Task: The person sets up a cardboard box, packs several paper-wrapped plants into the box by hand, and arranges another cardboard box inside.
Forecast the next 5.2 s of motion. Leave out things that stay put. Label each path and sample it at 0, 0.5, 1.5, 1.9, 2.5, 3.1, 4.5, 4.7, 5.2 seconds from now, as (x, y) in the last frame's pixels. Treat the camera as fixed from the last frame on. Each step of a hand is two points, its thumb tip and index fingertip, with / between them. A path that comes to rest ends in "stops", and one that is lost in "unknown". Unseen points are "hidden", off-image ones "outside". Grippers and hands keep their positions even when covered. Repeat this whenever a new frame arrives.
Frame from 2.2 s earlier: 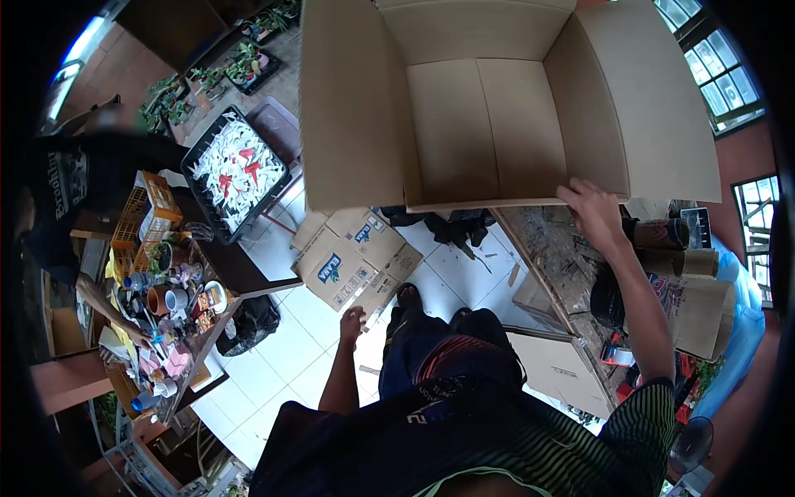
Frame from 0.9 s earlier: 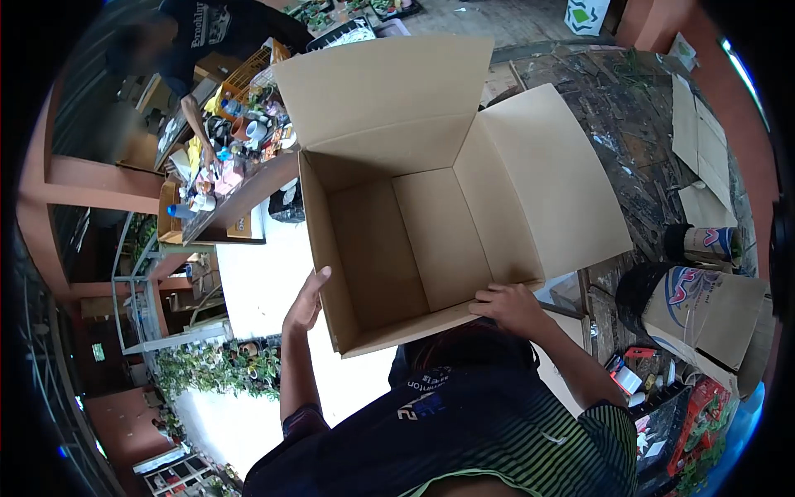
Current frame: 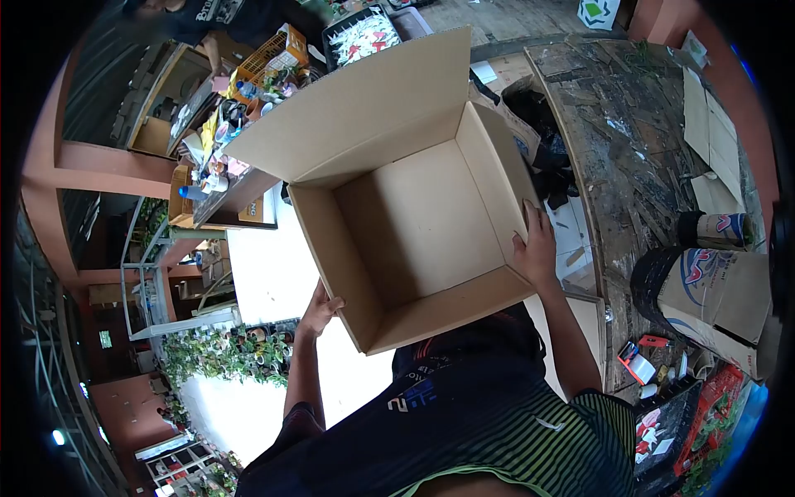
large open cardboard box: (410, 224) (390, 237) (429, 230) (445, 198) (467, 185) (569, 125) (681, 156) stops
large plant wrapped in VOLA cardboard: (706, 298) (706, 298) (706, 298) (706, 298) (706, 298) (706, 298) (706, 298) (706, 298) (720, 270)
left hand: (342, 302)/(333, 269) (301, 212)/(268, 199) (356, 138)/(346, 147) (335, 185)/(347, 175) (351, 210)/(361, 216) (330, 125)/(322, 102) (548, 284)/(550, 277) (714, 363)/(745, 340) (744, 284)/(750, 268)
right hand: (518, 235)/(535, 199) (511, 250)/(511, 225) (537, 287)/(543, 265) (532, 267)/(530, 257) (538, 250)/(532, 250) (640, 219)/(636, 214) (664, 354)/(656, 342) (662, 329)/(650, 322) (662, 330)/(647, 308)

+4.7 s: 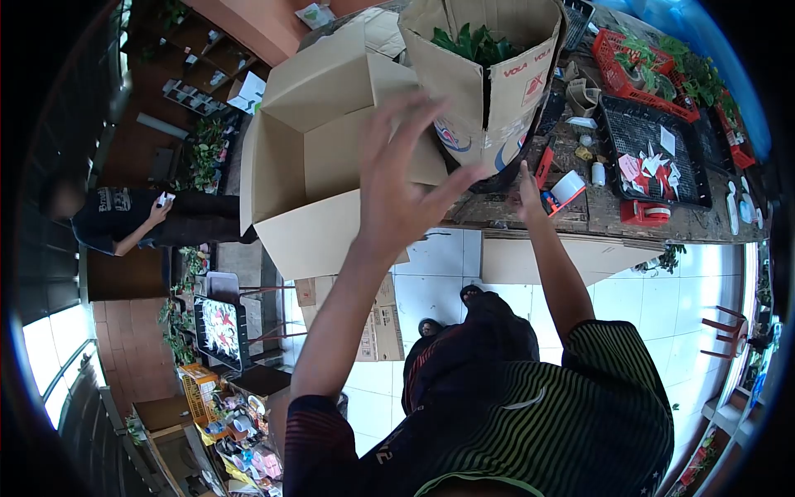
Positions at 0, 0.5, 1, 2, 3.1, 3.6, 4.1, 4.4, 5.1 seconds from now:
large open cardboard box: (325, 162) (325, 162) (325, 162) (325, 162) (356, 157) (343, 145) (352, 158) (348, 154) (345, 158)
large plant wrapped in VOLA cardboard: (487, 93) (451, 90) (459, 69) (233, 128) (246, 168) stops
left hand: (479, 168)/(449, 111) (412, 96)/(395, 86) (386, 112)/(366, 106) (163, 172)/(156, 170) (311, 231)/(269, 243) (302, 225)/(261, 236) (294, 257)/(295, 276) (297, 260)/(292, 276) (270, 282)/(256, 295)
right hand: (523, 161)/(519, 171) (526, 160)/(506, 170) (533, 161)/(514, 162) (338, 127)/(320, 150) (340, 152)/(332, 132) (371, 150)/(372, 122) (416, 160)/(440, 137) (411, 164)/(429, 146) (414, 181)/(434, 159)

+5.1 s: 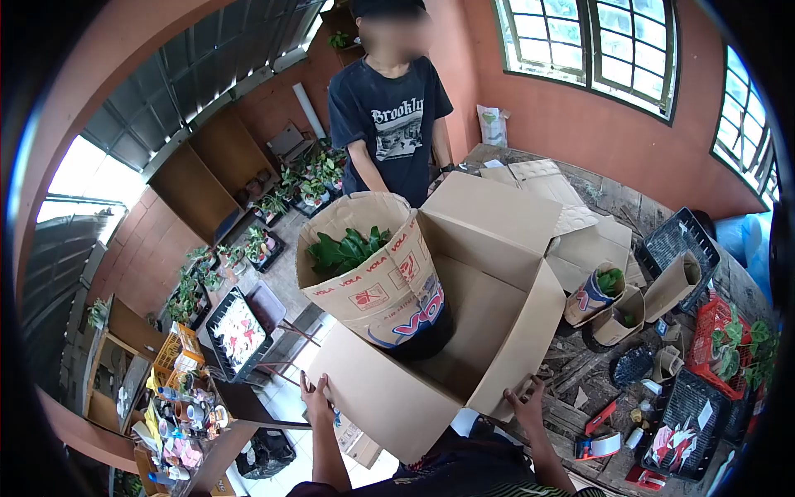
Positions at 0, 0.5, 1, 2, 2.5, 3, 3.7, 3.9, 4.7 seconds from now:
large open cardboard box: (460, 317) (461, 318) (464, 315) (460, 319) (464, 316) (456, 315) (462, 296) (463, 304) (466, 321)
left hand: (325, 378)/(302, 372) (284, 338)/(287, 320) (295, 285)/(288, 275) (295, 274)/(287, 262) (293, 273)/(293, 263) (295, 350)/(275, 338) (406, 372)/(419, 370) (394, 377)/(390, 377) (385, 384)/(353, 385)
right hand: (506, 392)/(532, 377) (505, 390)/(526, 377) (508, 393)/(528, 378) (511, 391)/(529, 375) (515, 386)/(530, 375) (519, 380)/(532, 367) (495, 378)/(512, 359) (505, 380)/(516, 367) outside/(513, 475)

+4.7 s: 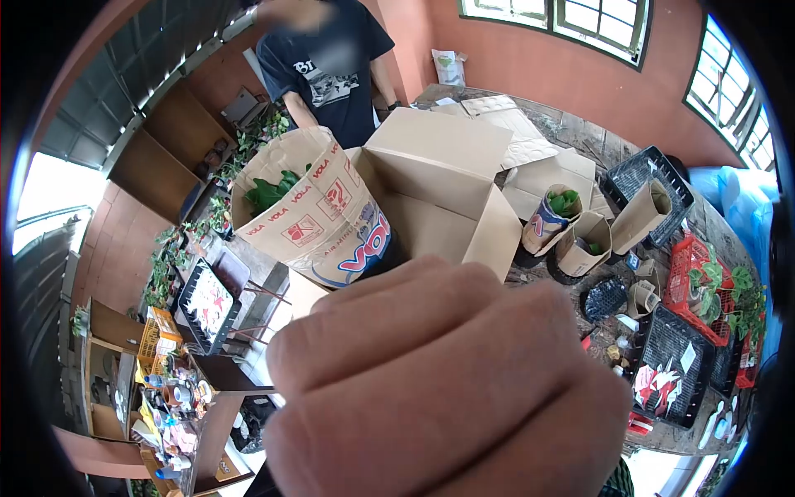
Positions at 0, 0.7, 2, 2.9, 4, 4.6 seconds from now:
left hand: (338, 326)/(312, 333) (343, 340)/(317, 344) (350, 456)/(345, 451) (302, 300)/(270, 275) (234, 255)/(241, 257) (230, 263)/(227, 243)
right hand: outside/(347, 390) (399, 307)/(413, 313) (440, 439)/(451, 430) (442, 435)/(450, 436) (481, 345)/(468, 352) (475, 338)/(477, 338)

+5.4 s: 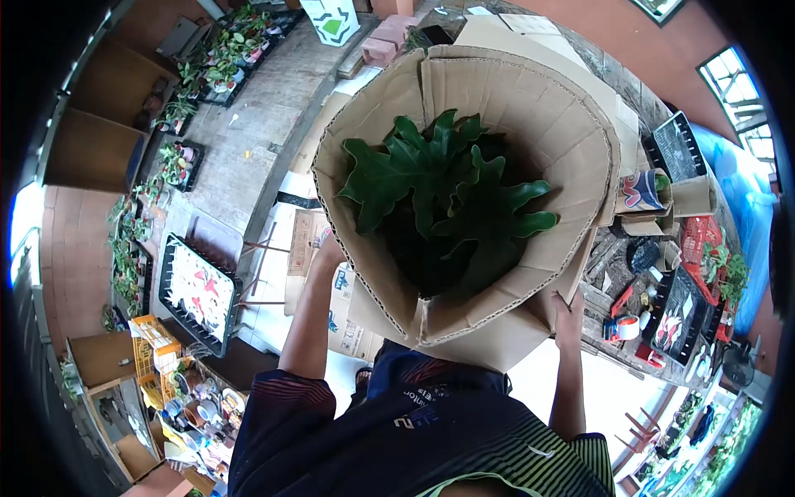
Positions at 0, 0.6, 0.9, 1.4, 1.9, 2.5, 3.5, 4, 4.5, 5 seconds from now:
large open cardboard box: (503, 329) (484, 254) (483, 250) (485, 236) (503, 216) (491, 228) (515, 239) stops
left hand: (377, 216)/(373, 196) (380, 194)/(389, 159) (386, 194)/(373, 163) (385, 221)/(363, 188) (481, 305)/(437, 284) (459, 365)/(450, 357) (441, 412)/(435, 406) (466, 443)/(464, 442) (453, 446)/(449, 440) (462, 443)/(458, 439)
right hand: (555, 296)/(563, 277) (564, 250)/(568, 235) (563, 250)/(572, 240) (566, 253)/(570, 247) (558, 253)/(550, 243) (568, 257)/(571, 232) (559, 311)/(578, 277) (574, 360)/(588, 338) (575, 359)/(588, 341) (573, 361)/(579, 346)

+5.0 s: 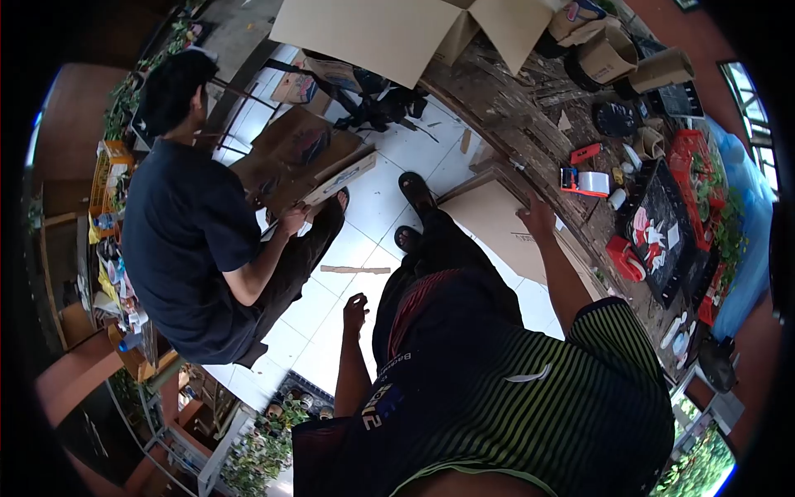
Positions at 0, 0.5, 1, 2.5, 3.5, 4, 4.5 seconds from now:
plain flattened cardboard box: (509, 230) (538, 261) (574, 281) (546, 257) stops
left hand: (365, 297)/(363, 295) (367, 266)/(364, 262) (403, 283)/(398, 280) (440, 312)/(433, 307) (438, 399)/(462, 382) (429, 398)/(439, 368) (430, 385)/(448, 358)
right hand: (520, 213)/(528, 192) (530, 249)/(532, 229) (551, 252)/(549, 235) (593, 271)/(601, 260) (545, 266)/(554, 244) (508, 274)/(501, 259) (490, 280)/(490, 270)

